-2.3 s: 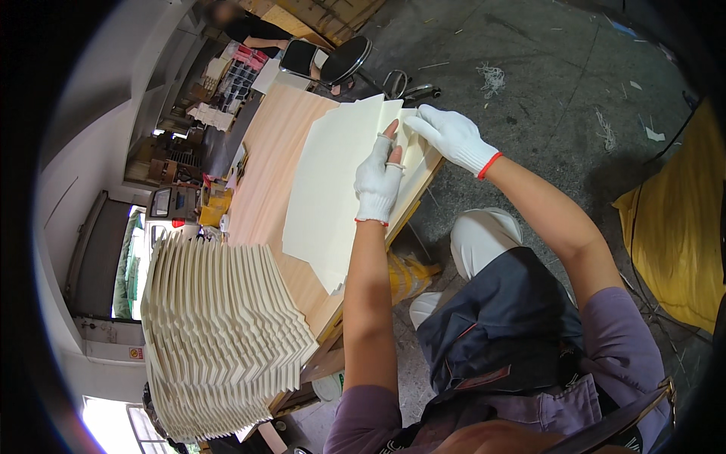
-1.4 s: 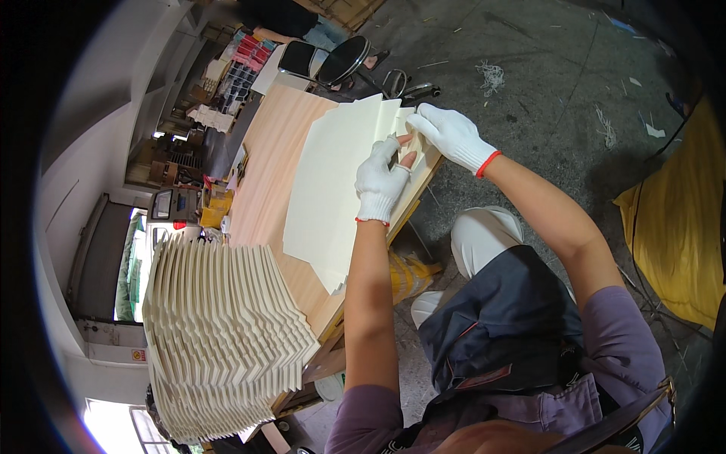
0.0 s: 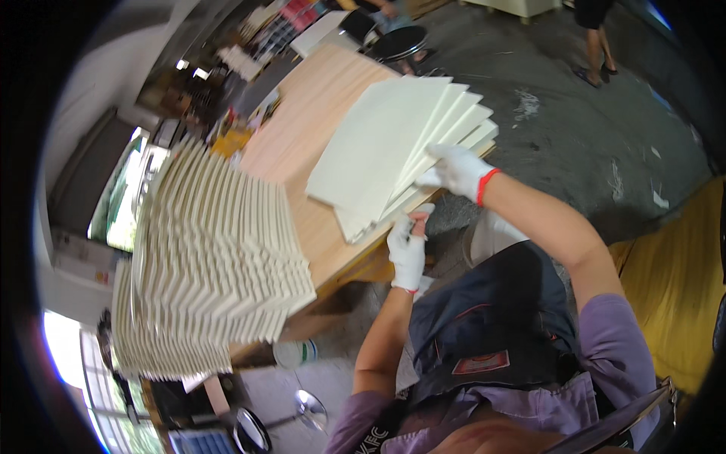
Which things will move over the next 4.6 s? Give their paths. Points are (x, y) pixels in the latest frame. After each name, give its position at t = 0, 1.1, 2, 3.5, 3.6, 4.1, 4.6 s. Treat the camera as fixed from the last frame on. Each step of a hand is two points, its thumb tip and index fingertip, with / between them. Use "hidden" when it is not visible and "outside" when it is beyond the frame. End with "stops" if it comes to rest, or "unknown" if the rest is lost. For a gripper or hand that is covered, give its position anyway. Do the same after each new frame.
fanned bunch of cream paper sheets: (383, 150) (215, 152) (139, 213) hidden hidden hidden hidden
stack of cream paper sheets: hidden (365, 181) (365, 181) (404, 142) (415, 135) (398, 132) (400, 133)
left hand: (423, 221)/(424, 212) (179, 273)/(184, 244) (121, 249)/(124, 247) (354, 229)/(334, 202) (368, 204)/(352, 178) (440, 130)/(441, 124) (440, 132)/(445, 121)
right hand: (430, 142)/(421, 144) (463, 104)/(402, 129) (457, 185)/(436, 197) (478, 133)/(477, 122) (481, 132)/(482, 123) (464, 123)/(479, 120) (458, 101)/(463, 110)

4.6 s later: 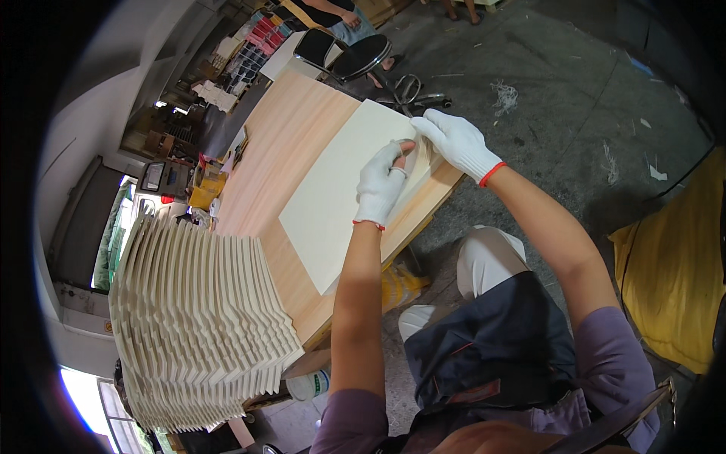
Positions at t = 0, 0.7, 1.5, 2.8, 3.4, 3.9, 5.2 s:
right hand: (416, 124)/(426, 132) (421, 129)/(422, 128) (422, 128)/(425, 128) (436, 128)/(455, 130) (418, 132)/(427, 135) stops

